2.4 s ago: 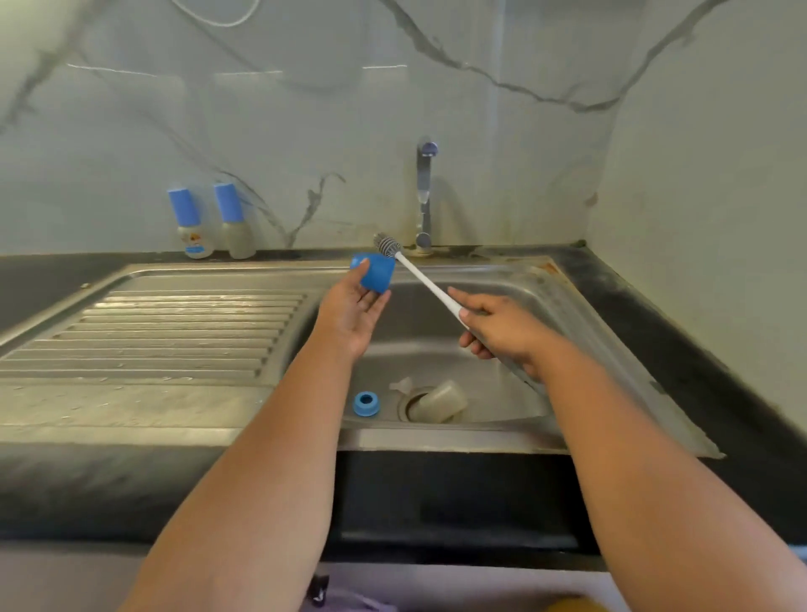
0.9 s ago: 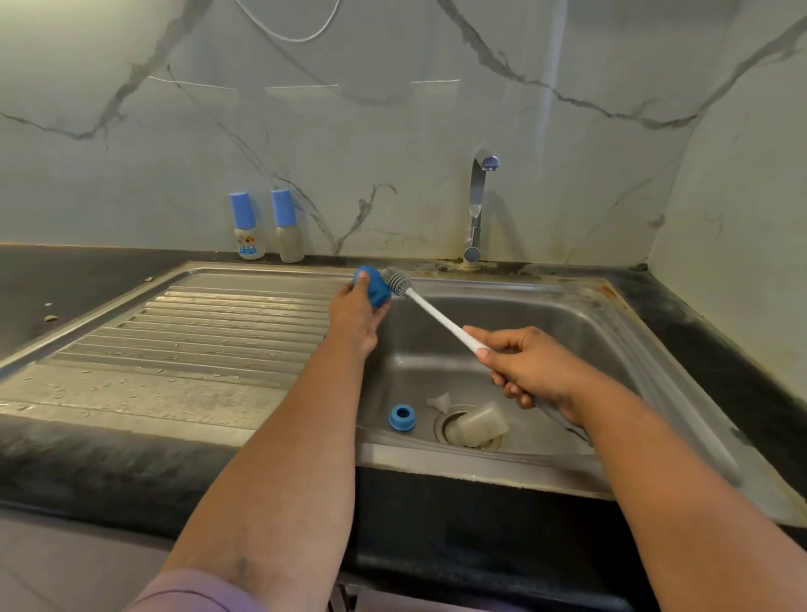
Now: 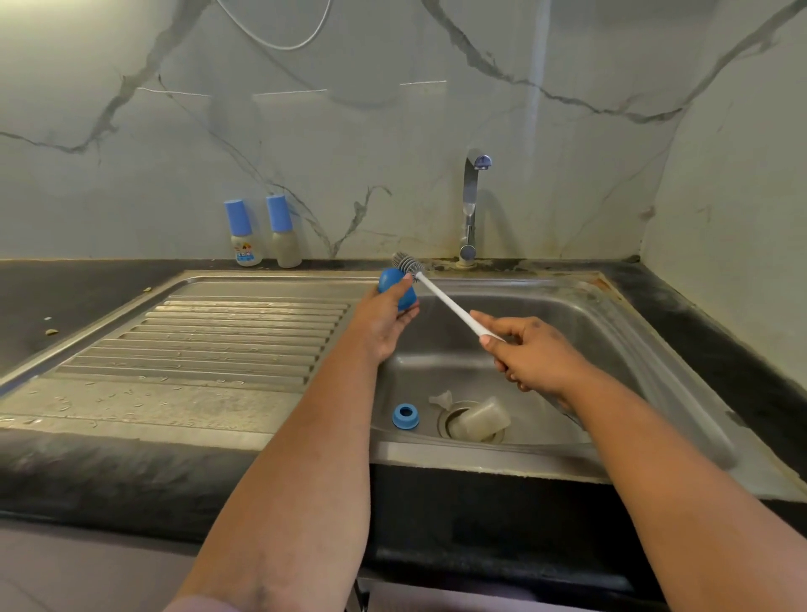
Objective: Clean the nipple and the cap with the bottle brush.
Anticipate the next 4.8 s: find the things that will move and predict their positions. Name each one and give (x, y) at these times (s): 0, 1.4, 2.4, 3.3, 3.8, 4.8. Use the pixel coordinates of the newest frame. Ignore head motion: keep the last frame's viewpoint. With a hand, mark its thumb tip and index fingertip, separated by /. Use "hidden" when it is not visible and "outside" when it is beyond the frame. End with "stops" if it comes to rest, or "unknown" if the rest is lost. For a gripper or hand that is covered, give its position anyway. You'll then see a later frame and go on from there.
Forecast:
blue bottle cap: (397, 288) (399, 280) (423, 271) (405, 276) (429, 274) (388, 288)
left hand: (413, 280)/(402, 284) (406, 264)/(404, 276) (418, 261)/(420, 268) (396, 268)/(405, 277) (417, 267)/(425, 276) (382, 277)/(383, 290)

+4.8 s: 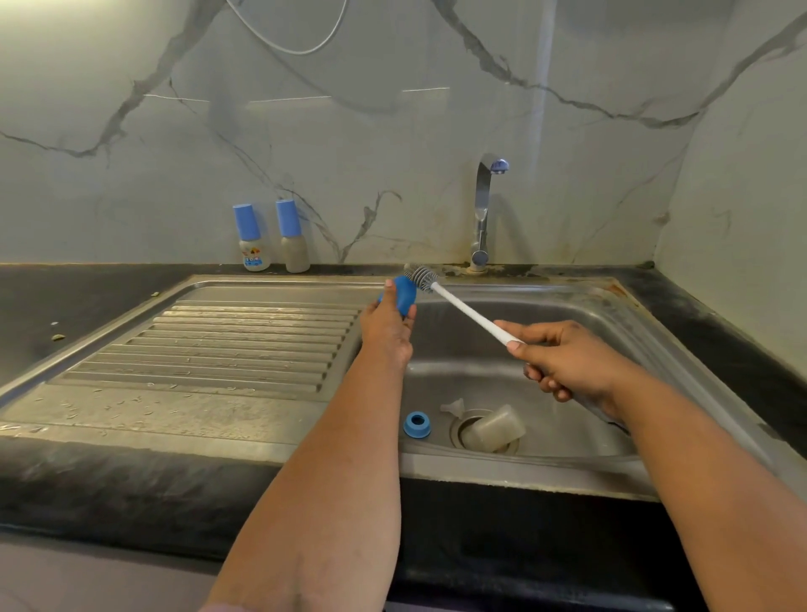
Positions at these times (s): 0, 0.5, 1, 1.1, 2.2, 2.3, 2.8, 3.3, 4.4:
blue bottle cap: (402, 294) (403, 311) (394, 295) (402, 299) (399, 319) (400, 315) (405, 296) (399, 307) (405, 309)
white and grey bottle brush: (509, 341) (513, 331) (516, 343) (513, 350) (502, 353) (495, 362) (514, 365) (493, 354) (505, 364)
left hand: (397, 283)/(397, 295) (420, 312)/(394, 294) (397, 286)/(399, 291) (404, 284)/(405, 294) (394, 299)/(398, 317) (394, 291)/(390, 308) (399, 285)/(410, 282) (417, 296)/(395, 302) (405, 285)/(403, 303)
right hand: (509, 342)/(493, 319) (518, 329)/(500, 305) (526, 346)/(517, 344) (521, 352)/(510, 351) (501, 342)/(476, 321) (493, 354)/(466, 338) (516, 357)/(490, 346) (501, 353)/(471, 331) (507, 360)/(479, 343)

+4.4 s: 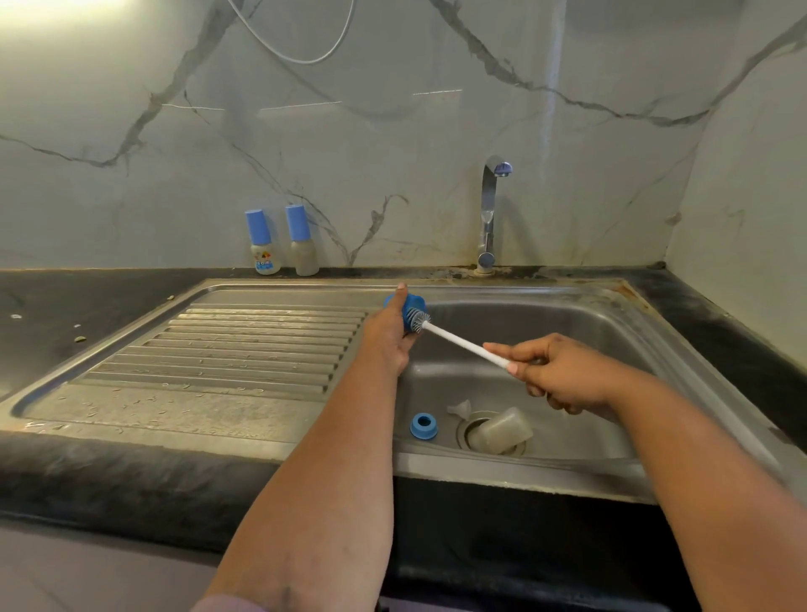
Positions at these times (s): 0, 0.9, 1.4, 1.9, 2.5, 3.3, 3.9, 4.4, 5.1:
blue bottle cap: (410, 310) (411, 309) (400, 296) (391, 291) (382, 298) (365, 297) (378, 295) (380, 276) (401, 326)
white and grey bottle brush: (507, 365) (517, 362) (512, 346) (497, 354) (502, 339) (483, 346) (492, 325) (493, 336) (514, 365)
left hand: (409, 286)/(408, 305) (412, 291)/(414, 296) (396, 283)/(400, 294) (389, 280)/(388, 288) (375, 282)/(374, 298) (366, 281)/(356, 288) (378, 278)/(373, 289) (370, 273)/(374, 278) (411, 313)/(389, 315)
right hand: (509, 361)/(481, 344) (517, 359)/(495, 347) (518, 375)/(527, 342) (497, 395)/(498, 358) (514, 339)/(498, 333) (491, 349)/(481, 340) (509, 329)/(488, 301) (503, 334)/(486, 320) (522, 369)/(506, 356)

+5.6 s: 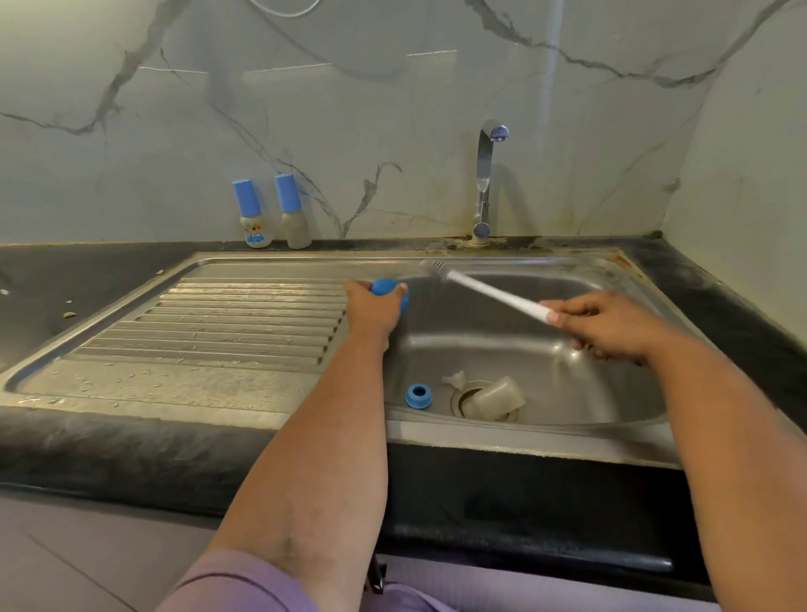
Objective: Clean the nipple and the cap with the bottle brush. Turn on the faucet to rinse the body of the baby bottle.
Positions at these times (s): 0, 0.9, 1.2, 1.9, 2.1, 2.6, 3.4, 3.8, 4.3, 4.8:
blue bottle cap: (388, 291) (427, 367) stops
white and grey bottle brush: (540, 312) (543, 327) (557, 316) outside outside (805, 369) (660, 288) stops
translucent baby bottle body: (496, 400) (496, 400) (496, 400) (496, 400) (496, 400) (496, 400) (496, 400) (496, 400) (496, 400) (481, 259)
left hand: (402, 284)/(374, 287) (419, 345)/(403, 333) (464, 315)/(438, 298) (662, 358)/(633, 339) (618, 346)/(603, 334) (584, 322)/(553, 296) (439, 289)/(417, 275) (449, 294)/(433, 282) (453, 295)/(438, 287) (454, 262)/(445, 263)
right hand: (548, 313)/(537, 302) (547, 328)/(540, 328) (561, 320)/(556, 304) outside outside (733, 346)/(736, 340) (508, 242)/(494, 214) (500, 242)/(457, 225) (497, 388)/(490, 373) (488, 254)/(496, 255)

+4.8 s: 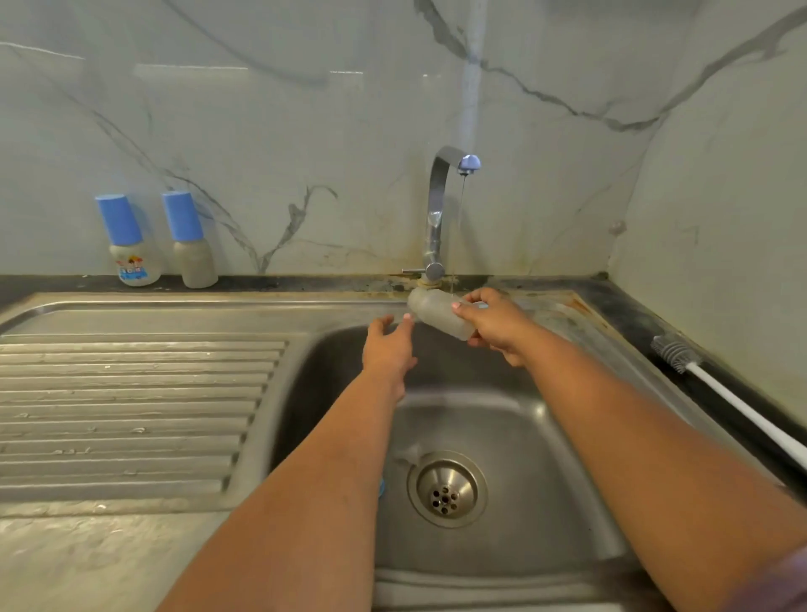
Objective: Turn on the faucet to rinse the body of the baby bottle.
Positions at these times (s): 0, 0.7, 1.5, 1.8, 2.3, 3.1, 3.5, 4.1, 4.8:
translucent baby bottle body: (443, 312) (471, 298) (439, 290) (464, 288) (456, 302) (459, 299) (446, 300) (451, 307) (443, 298)
left hand: (410, 315)/(397, 313) (446, 297)/(437, 290) (421, 290)/(417, 300) (428, 296)/(429, 306) (440, 310)/(429, 303) (426, 303)/(439, 314) (425, 314)/(424, 314) (430, 320)/(422, 307) (419, 301)/(413, 299)
right hand: (449, 304)/(457, 303) (499, 275)/(495, 273) (478, 315)/(461, 260) (459, 321)/(435, 268) (485, 316)/(467, 274) (470, 311)/(471, 268) (469, 321)/(447, 274) (460, 322)/(440, 283) (464, 306)/(460, 270)

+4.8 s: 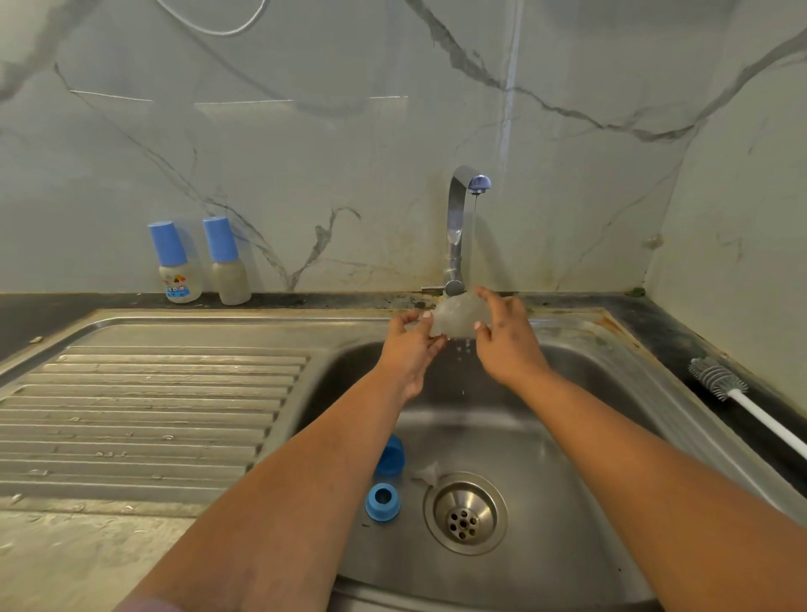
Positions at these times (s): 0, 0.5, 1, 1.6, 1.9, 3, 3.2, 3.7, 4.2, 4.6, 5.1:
translucent baby bottle body: (458, 315) (460, 316) (460, 328) (455, 322) (462, 326) (456, 322) (459, 320) (469, 326) (465, 333) stops
left hand: (434, 318)/(430, 316) (451, 333)/(435, 323) (460, 342)/(449, 328) (435, 345)/(443, 347) (444, 357)/(457, 359) (440, 319)/(463, 342) (437, 310)/(462, 338) (465, 336)/(464, 321) (453, 326)/(457, 319) stops
right hand: (480, 323)/(477, 288) (474, 345)/(445, 301) (482, 330)/(474, 292) (466, 318)/(468, 287) (462, 322)/(470, 296) (456, 336)/(446, 295) (462, 334)/(462, 306) (464, 320)/(479, 316) (454, 339)/(477, 316) (454, 346)/(477, 317) (453, 350)/(475, 320)

